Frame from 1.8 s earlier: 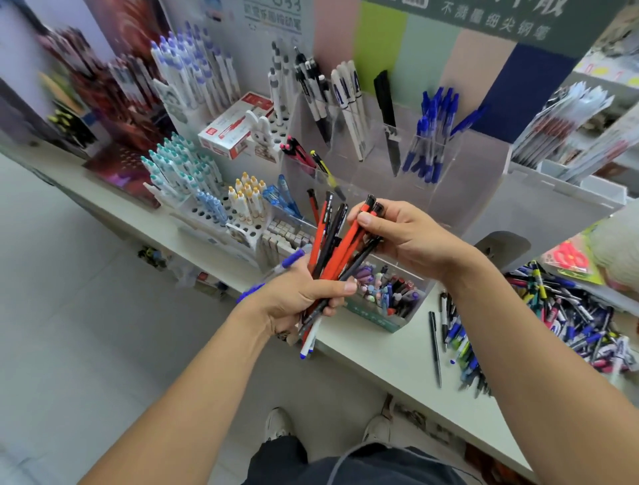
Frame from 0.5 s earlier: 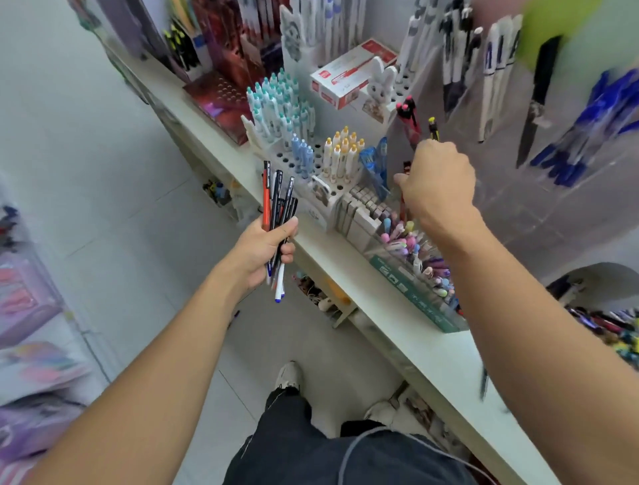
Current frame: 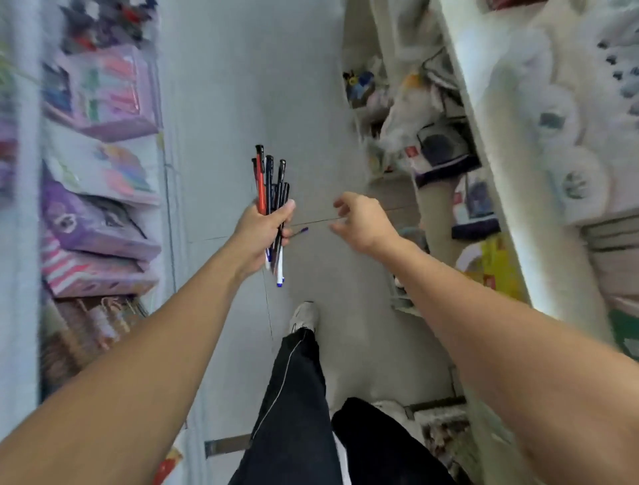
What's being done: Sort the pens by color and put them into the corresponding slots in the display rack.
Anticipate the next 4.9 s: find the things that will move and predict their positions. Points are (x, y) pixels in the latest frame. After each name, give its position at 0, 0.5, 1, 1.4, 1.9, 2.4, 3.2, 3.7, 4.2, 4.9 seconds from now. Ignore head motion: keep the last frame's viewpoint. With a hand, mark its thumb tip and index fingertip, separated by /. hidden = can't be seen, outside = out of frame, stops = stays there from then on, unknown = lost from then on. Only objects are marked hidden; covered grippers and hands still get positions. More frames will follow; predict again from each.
bundle of red, black and white pens: (272, 212) (257, 243) (270, 255) (293, 201) outside hidden hidden hidden hidden hidden
blue pen: (298, 233) (298, 233) (304, 248) (347, 210) hidden hidden hidden hidden hidden hidden
left hand: (293, 202)/(285, 206) (267, 238)/(263, 240) (279, 251)/(276, 253) (310, 197)/(307, 198) outside unknown
right hand: (331, 227)/(336, 210) (297, 243)/(296, 227) (303, 249)/(306, 250) (347, 204)/(347, 195) unknown

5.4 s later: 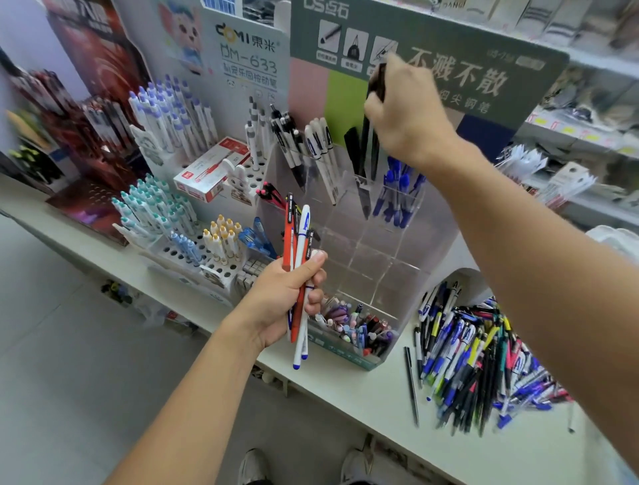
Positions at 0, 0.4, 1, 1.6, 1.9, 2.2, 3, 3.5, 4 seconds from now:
bundle of red, black and white pens: (299, 275) (288, 282) (316, 295) (300, 286) (293, 281) (297, 284) (232, 331) (241, 301) (318, 284)
bunch of black pens: (371, 125) (360, 158) stops
bunch of red pens: (291, 245) (278, 252) (325, 279) (314, 290) (318, 276) (322, 281) (286, 252) (283, 267) hidden
left hand: (326, 256)/(323, 261) (315, 269)/(305, 279) (338, 275)/(346, 276) (295, 297)/(310, 272) (289, 303)/(308, 277) (290, 307)/(308, 280) (242, 306)/(250, 272) (243, 277)/(238, 255) (301, 290)/(319, 282)
right hand: (381, 87)/(377, 83) (368, 152)/(381, 133) (350, 226)/(351, 241) (302, 252)/(310, 264) (321, 234)/(322, 244) (327, 239)/(330, 249) (288, 236)/(295, 238) (282, 324)/(282, 309) (359, 280)/(348, 294)

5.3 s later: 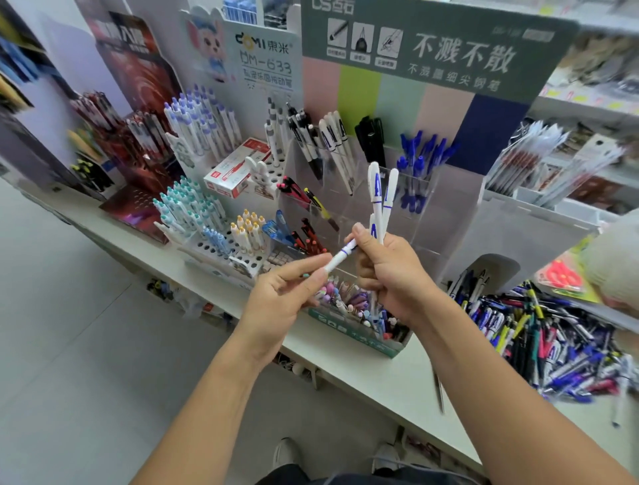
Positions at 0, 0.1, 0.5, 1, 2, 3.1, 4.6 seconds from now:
bundle of red, black and white pens: (374, 230) (378, 220) (379, 203) (344, 270) (370, 214) (340, 244) (350, 203)
left hand: (327, 271)/(332, 260) (319, 268)/(334, 268) (351, 270)/(364, 282) (276, 174)/(287, 172) (333, 269)/(346, 279) (336, 225)/(331, 225) (335, 227)/(323, 224)
right hand: (354, 225)/(349, 243) (360, 215)/(358, 236) (360, 194)/(352, 224) (313, 278)/(335, 297) (360, 186)/(350, 209) (328, 254)/(345, 271) (358, 180)/(366, 189)

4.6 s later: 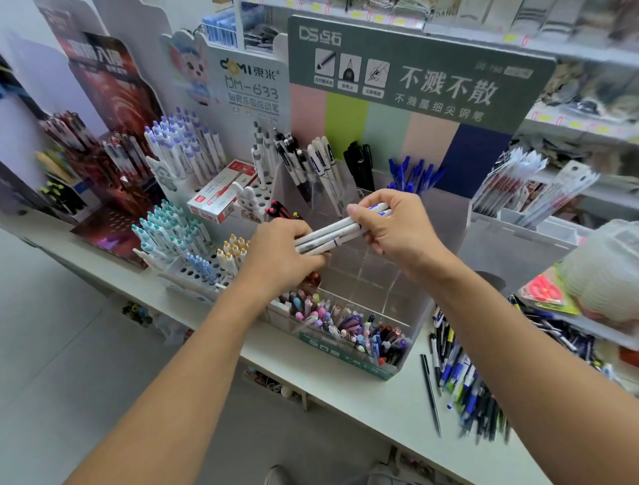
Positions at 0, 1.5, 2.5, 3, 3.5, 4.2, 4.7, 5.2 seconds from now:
bundle of red, black and white pens: (341, 230) (328, 177) hidden hidden hidden hidden hidden hidden
bundle of assorted pens: hidden hidden (445, 354) (447, 340) (444, 347) (424, 361) (406, 361) (418, 356)
slim black pen: (430, 394) (430, 394) (442, 392) hidden hidden hidden hidden (376, 401)
left hand: (327, 255)/(316, 252) (321, 212)/(325, 211) (465, 370)/(432, 345) (462, 362)/(434, 332) (444, 361)/(437, 356) (435, 383)/(425, 377) (416, 388)/(413, 380) (423, 387)/(419, 372)
right hand: (350, 207)/(357, 217) (353, 134)/(363, 133) (472, 420)/(484, 436) (494, 393)/(504, 418) (502, 393)/(507, 411) (449, 321)/(432, 306) (465, 323)/(450, 308) (465, 305)/(454, 291)

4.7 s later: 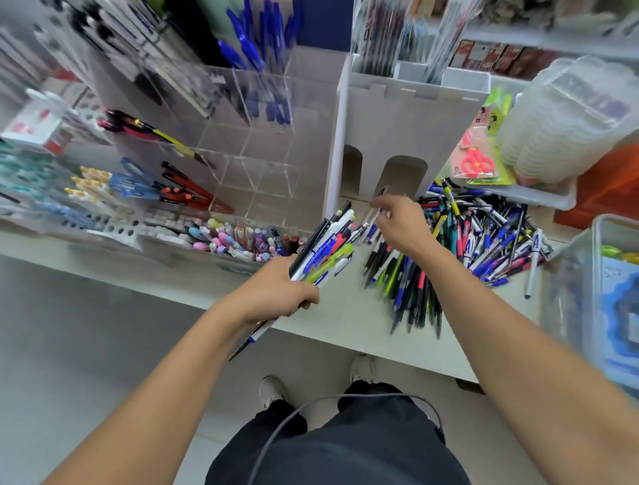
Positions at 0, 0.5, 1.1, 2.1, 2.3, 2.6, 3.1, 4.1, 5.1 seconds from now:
bundle of assorted pens: (305, 270) (306, 262) (299, 230) (150, 187) (107, 199) (104, 186) (104, 199) (183, 226) (55, 187)
slim black pen: hidden (267, 317) hidden (231, 231) (286, 186) outside (177, 29) hidden hidden
pair of white pens with black grips: hidden hidden hidden hidden hidden hidden hidden (233, 188) (167, 170)
white pen with blue markings: hidden hidden hidden (188, 220) (138, 231) (120, 224) (118, 234) (188, 274) (71, 217)
left hand: (317, 295)/(313, 288) (316, 293)/(315, 279) (311, 265)/(311, 254) (191, 166)/(183, 175) (145, 176)/(136, 180) (157, 175)/(149, 171) (145, 186)/(162, 171) (225, 234)/(227, 231) (96, 173)/(109, 175)
right hand: (384, 217)/(371, 204) (351, 195)/(335, 180) (312, 126)/(318, 168) (260, 273)/(286, 282) (279, 237)/(277, 224) outside (161, 35)/(179, 11) (211, 164)/(218, 174) (111, 126)/(131, 141)

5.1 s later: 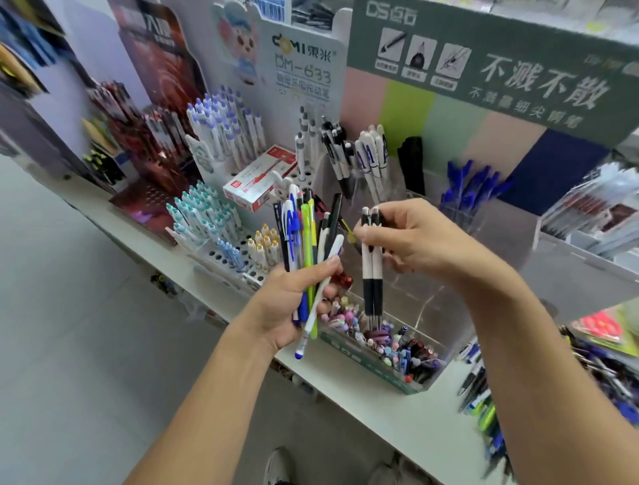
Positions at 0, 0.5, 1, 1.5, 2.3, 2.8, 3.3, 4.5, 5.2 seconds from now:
bundle of assorted pens: (305, 265) (316, 270) (323, 232) (308, 245) (287, 235) (293, 239) (362, 301) (308, 275) (362, 295)
pair of white pens with black grips: (371, 268) (399, 269) (408, 209) (410, 138) (351, 131) (343, 159) stops
white pen with blue markings: (319, 297) (359, 279) (379, 210) (396, 138) hidden hidden (413, 148) stops
black pen: (332, 232) (339, 246) (343, 208) (332, 222) (314, 211) (324, 212) (402, 297) (342, 253) (422, 274)
left hand: (341, 265)/(346, 267) (354, 284)/(355, 277) (365, 234)/(368, 231) (339, 255)/(338, 244) (321, 243)/(325, 232) (325, 252)/(335, 237) (403, 320)/(400, 307) (341, 277)/(341, 276) (392, 296)/(394, 292)
right hand: (357, 230)/(364, 243) (389, 238)/(387, 247) (408, 171)/(410, 186) (403, 108)/(413, 121) (339, 119)/(350, 121) (349, 109)/(359, 111) (397, 272)/(394, 276) (346, 124)/(343, 107) (443, 237)/(437, 248)

